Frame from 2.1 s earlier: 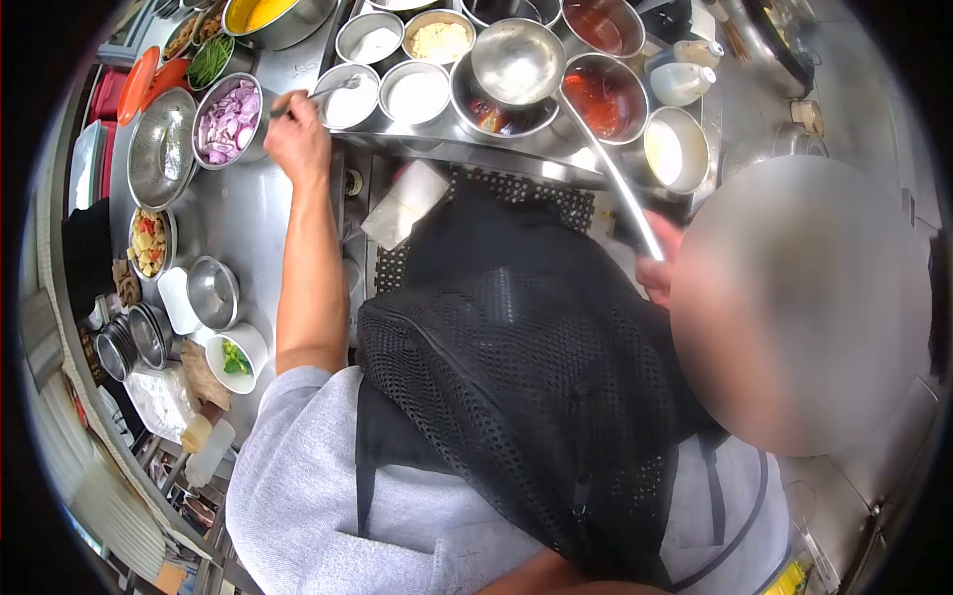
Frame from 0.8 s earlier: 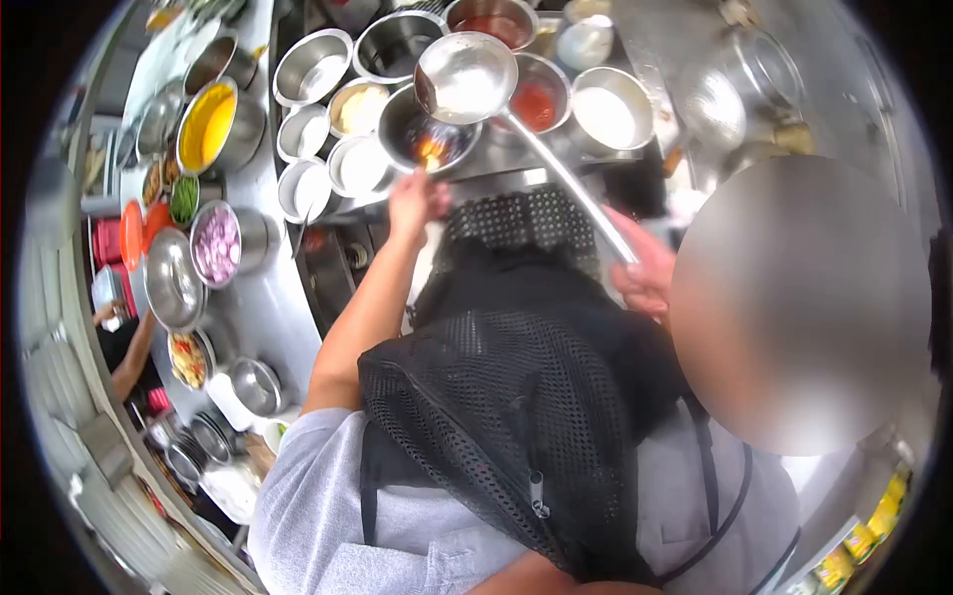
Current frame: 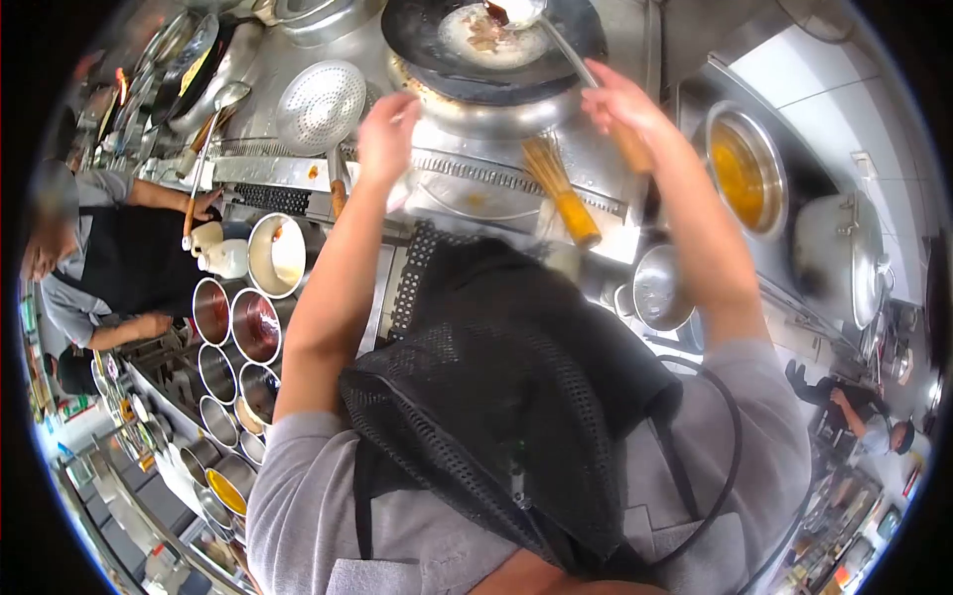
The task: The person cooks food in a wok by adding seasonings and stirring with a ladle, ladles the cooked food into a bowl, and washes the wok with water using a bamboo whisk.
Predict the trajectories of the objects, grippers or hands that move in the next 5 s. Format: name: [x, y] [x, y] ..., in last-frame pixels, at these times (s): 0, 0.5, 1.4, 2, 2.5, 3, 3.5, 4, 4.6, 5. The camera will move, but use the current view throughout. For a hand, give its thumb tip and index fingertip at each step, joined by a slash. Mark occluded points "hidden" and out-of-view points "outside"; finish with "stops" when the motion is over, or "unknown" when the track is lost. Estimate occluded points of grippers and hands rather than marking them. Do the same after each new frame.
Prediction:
long steel ladle with wooden handle: [569, 54] [538, 37] [523, 39] [567, 23] [522, 14] [500, 50] [503, 56] [491, 56] [553, 48] [512, 53]
squeeze bottle of light brown sauce: [226, 259] [226, 259] [226, 259] [196, 222] [286, 78] [406, 33] outside [352, 28] [298, 87] [226, 224]
left hand: [414, 104]/[413, 99] [482, 82]/[476, 84] [235, 251]/[226, 270] [174, 216]/[171, 223] [281, 29]/[281, 27] [425, 16]/[427, 12] outside [430, 10]/[440, 7] [272, 55]/[276, 50] [207, 215]/[202, 211]
right hand: [583, 95]/[589, 64] [552, 92]/[562, 60] [534, 95]/[549, 57] [566, 89]/[583, 54] [534, 70]/[544, 34] [514, 144]/[531, 102] [511, 150]/[528, 114] [509, 139]/[521, 107] [548, 111]/[565, 74] [520, 105]/[535, 78]

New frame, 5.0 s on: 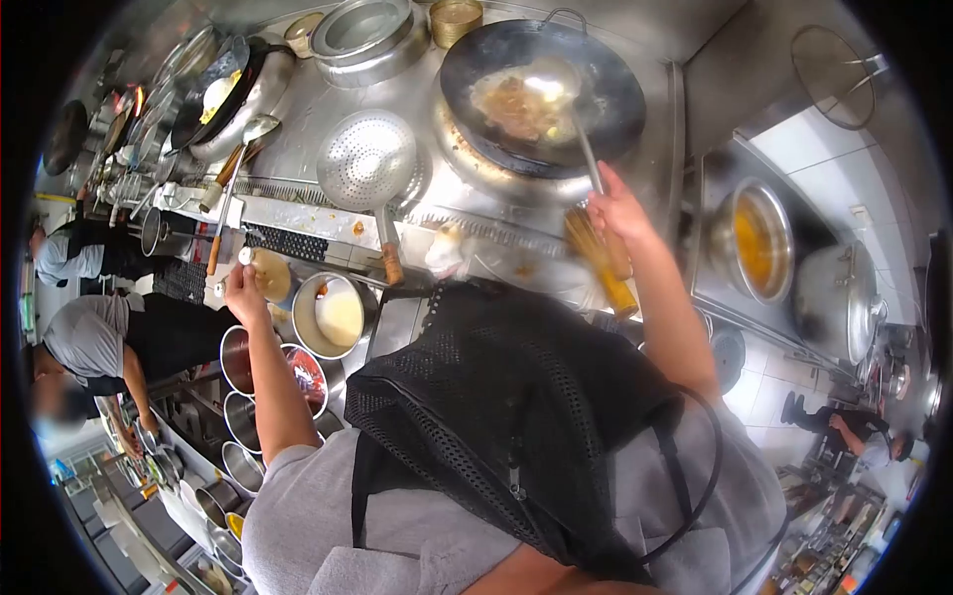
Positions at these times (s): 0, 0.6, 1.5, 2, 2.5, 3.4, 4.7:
long steel ladle with wooden handle: [582, 141] [565, 162] [593, 138] [606, 121] [570, 130] [580, 162] [624, 125]
squeeze bottle of light brown sauce: [268, 277] [270, 318] stops
squeeze bottle of dark sauce: [245, 284] [245, 284] [250, 285] [236, 221] [350, 112] [435, 77] [248, 265]
left hand: [249, 267]/[243, 261] [258, 322]/[247, 320] [241, 296]/[236, 294] [208, 216]/[207, 219] [353, 57]/[353, 60] [518, 83]/[516, 75] [225, 254]/[219, 248]
right hand: [589, 197]/[598, 166] [617, 256]/[612, 202] [587, 188]/[607, 152] [609, 184]/[622, 145] [652, 207]/[622, 170] [591, 260]/[599, 222] [620, 179]/[634, 143]

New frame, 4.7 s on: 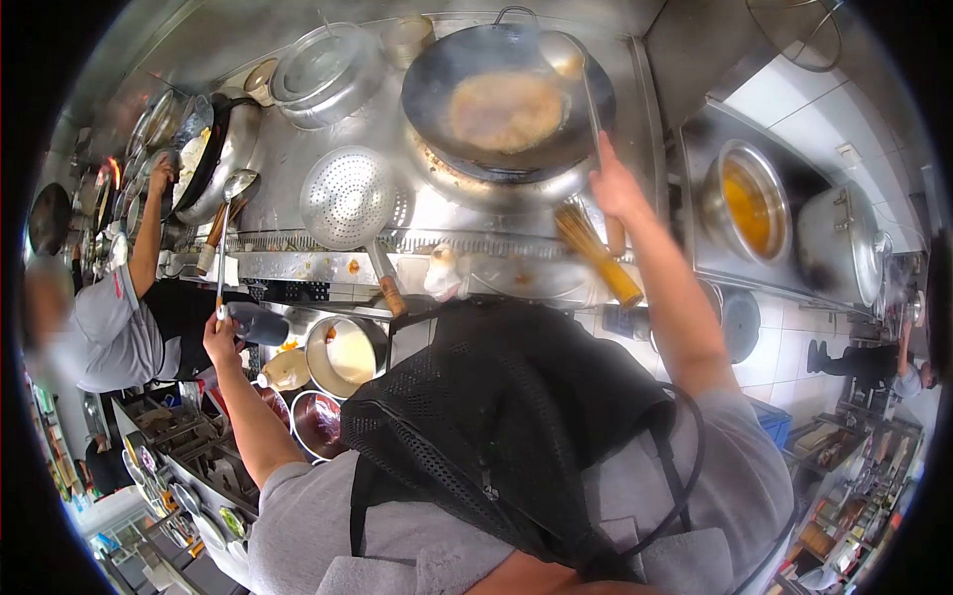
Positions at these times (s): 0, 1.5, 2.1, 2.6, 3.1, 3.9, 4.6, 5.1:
long steel ladle with wooden handle: [593, 116] [646, 107] [553, 90] [344, 47] [311, 38] [625, 91] [407, 371] [395, 381]
squeeze bottle of dark sauce: [253, 323] [265, 347] stops
folded white cloth: [442, 272] [442, 272] [442, 272] [442, 272] [441, 257] [409, 258] [386, 387] [383, 376]
left hand: [229, 316]/[222, 311] [558, 173]/[548, 170] [529, 165]/[516, 169] [409, 204]/[417, 183] [448, 274]/[426, 241] [426, 265]/[412, 250] [375, 388]/[382, 381] [369, 376]/[375, 371]
right hand: [599, 171]/[607, 132] [671, 222]/[681, 167] [583, 230]/[583, 205] [355, 84]/[355, 70] [331, 19]/[330, 26] [633, 155]/[626, 136] [509, 374]/[463, 345] [507, 384]/[449, 367]

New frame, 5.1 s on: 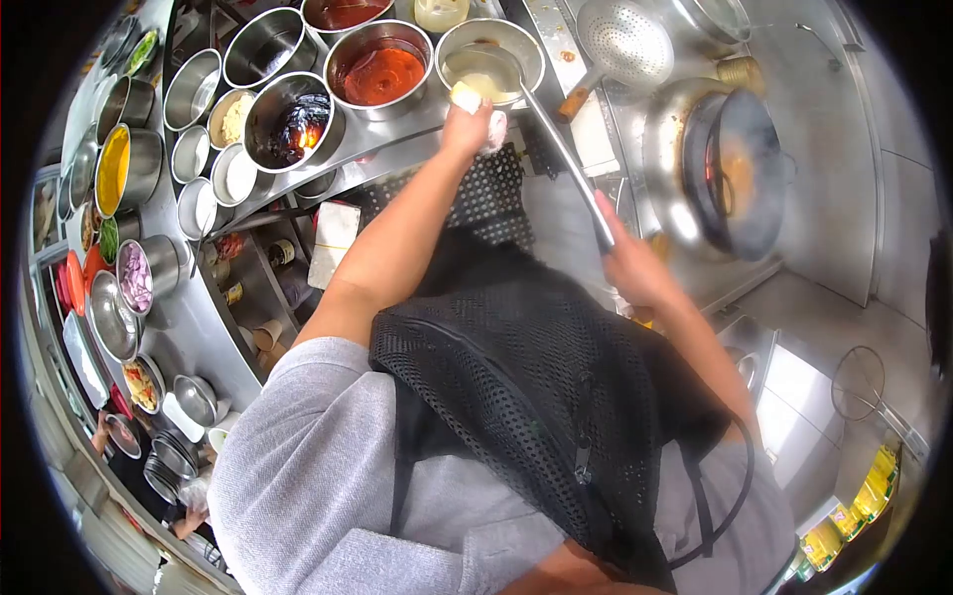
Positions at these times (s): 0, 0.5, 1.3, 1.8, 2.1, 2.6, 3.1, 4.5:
long steel ladle with wooden handle: [551, 134] [559, 133] [789, 256] [768, 238] [749, 234] [759, 229] [765, 237] [764, 247]
folded white cloth: [481, 116] [483, 116] [707, 180] [734, 191] [733, 190] [738, 192] [739, 190] [731, 190]
left hand: [486, 101]/[484, 106] [490, 103]/[489, 112] [716, 168]/[700, 175] [732, 188]/[729, 194] [737, 187]/[730, 194] [745, 186]/[736, 196] [743, 188]/[736, 195] [730, 187]/[726, 195]
right hand: [614, 260]/[605, 194] [636, 246]/[614, 201] [747, 330]/[776, 303] [731, 303]/[754, 277] [720, 282]/[746, 261] [731, 270]/[753, 252] [726, 317]/[747, 285] [727, 332]/[752, 298]

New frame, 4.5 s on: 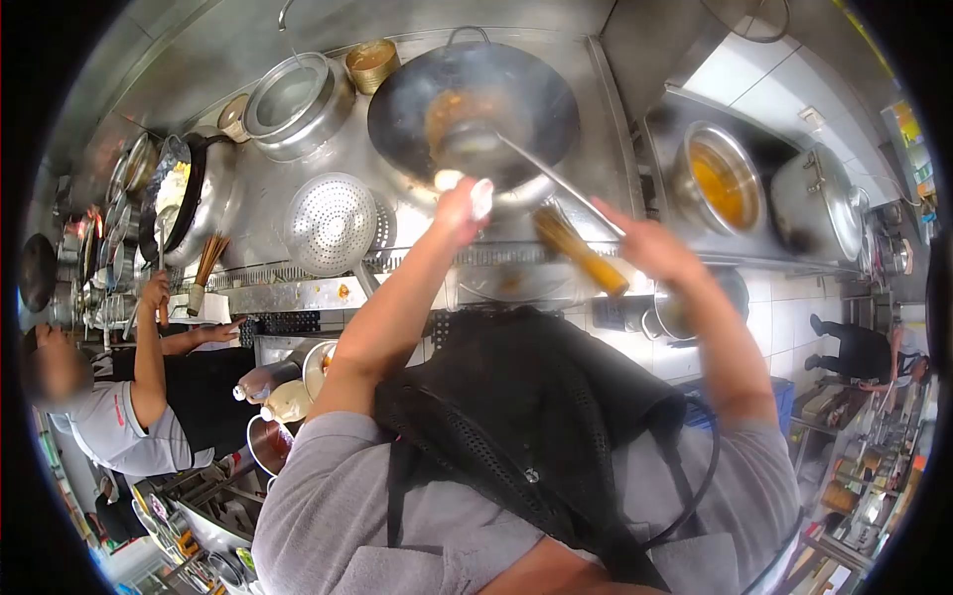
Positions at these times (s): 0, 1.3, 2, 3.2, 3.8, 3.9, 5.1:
long steel ladle with wooden handle: [539, 165] [733, 239] [525, 162] [560, 167] [627, 161] [633, 166] [543, 99]
black wok: [472, 119] [478, 119] [475, 116] [471, 133] [467, 136] [466, 156] [454, 65]
folded white cloth: [471, 193] [464, 199] [471, 187] [463, 241] [450, 236] [452, 287] [446, 188]
left hand: [473, 179]/[481, 184] [466, 181]/[474, 187] [472, 179]/[481, 187] [465, 227]/[471, 230] [451, 224]/[461, 227] [458, 272]/[463, 272] [462, 183]/[457, 172]
right hand: [629, 248]/[598, 199] [716, 300]/[740, 276] [601, 237]/[583, 189] [607, 290]/[611, 246] [636, 283]/[647, 243] [642, 289]/[655, 248] [539, 184]/[564, 131]

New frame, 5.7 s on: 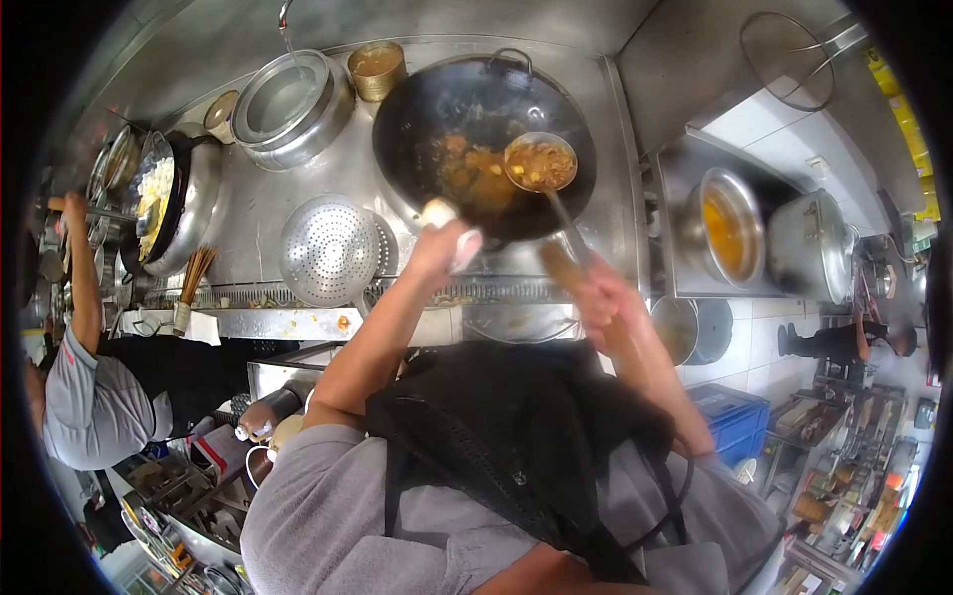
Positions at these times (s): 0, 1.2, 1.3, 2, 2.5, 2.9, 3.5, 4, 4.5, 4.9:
long steel ladle with wooden handle: [564, 219] [550, 211] [542, 220] outside outside outside outside outside [480, 460] [573, 164]
folded white cloth: [456, 237] [426, 311] [413, 355] [518, 561] outside outside outside [549, 593] [473, 529] [492, 340]
left hand: [462, 227]/[466, 229] [417, 291]/[431, 295] [399, 337]/[416, 337] [509, 568]/[507, 555] outside outside outside outside/[535, 593] [465, 523]/[467, 519] [476, 322]/[488, 317]
right hand: [593, 273]/[581, 250] [582, 264]/[570, 260] [581, 272]/[566, 264] outside outside outside outside outside [594, 461]/[538, 440] [613, 265]/[600, 239]

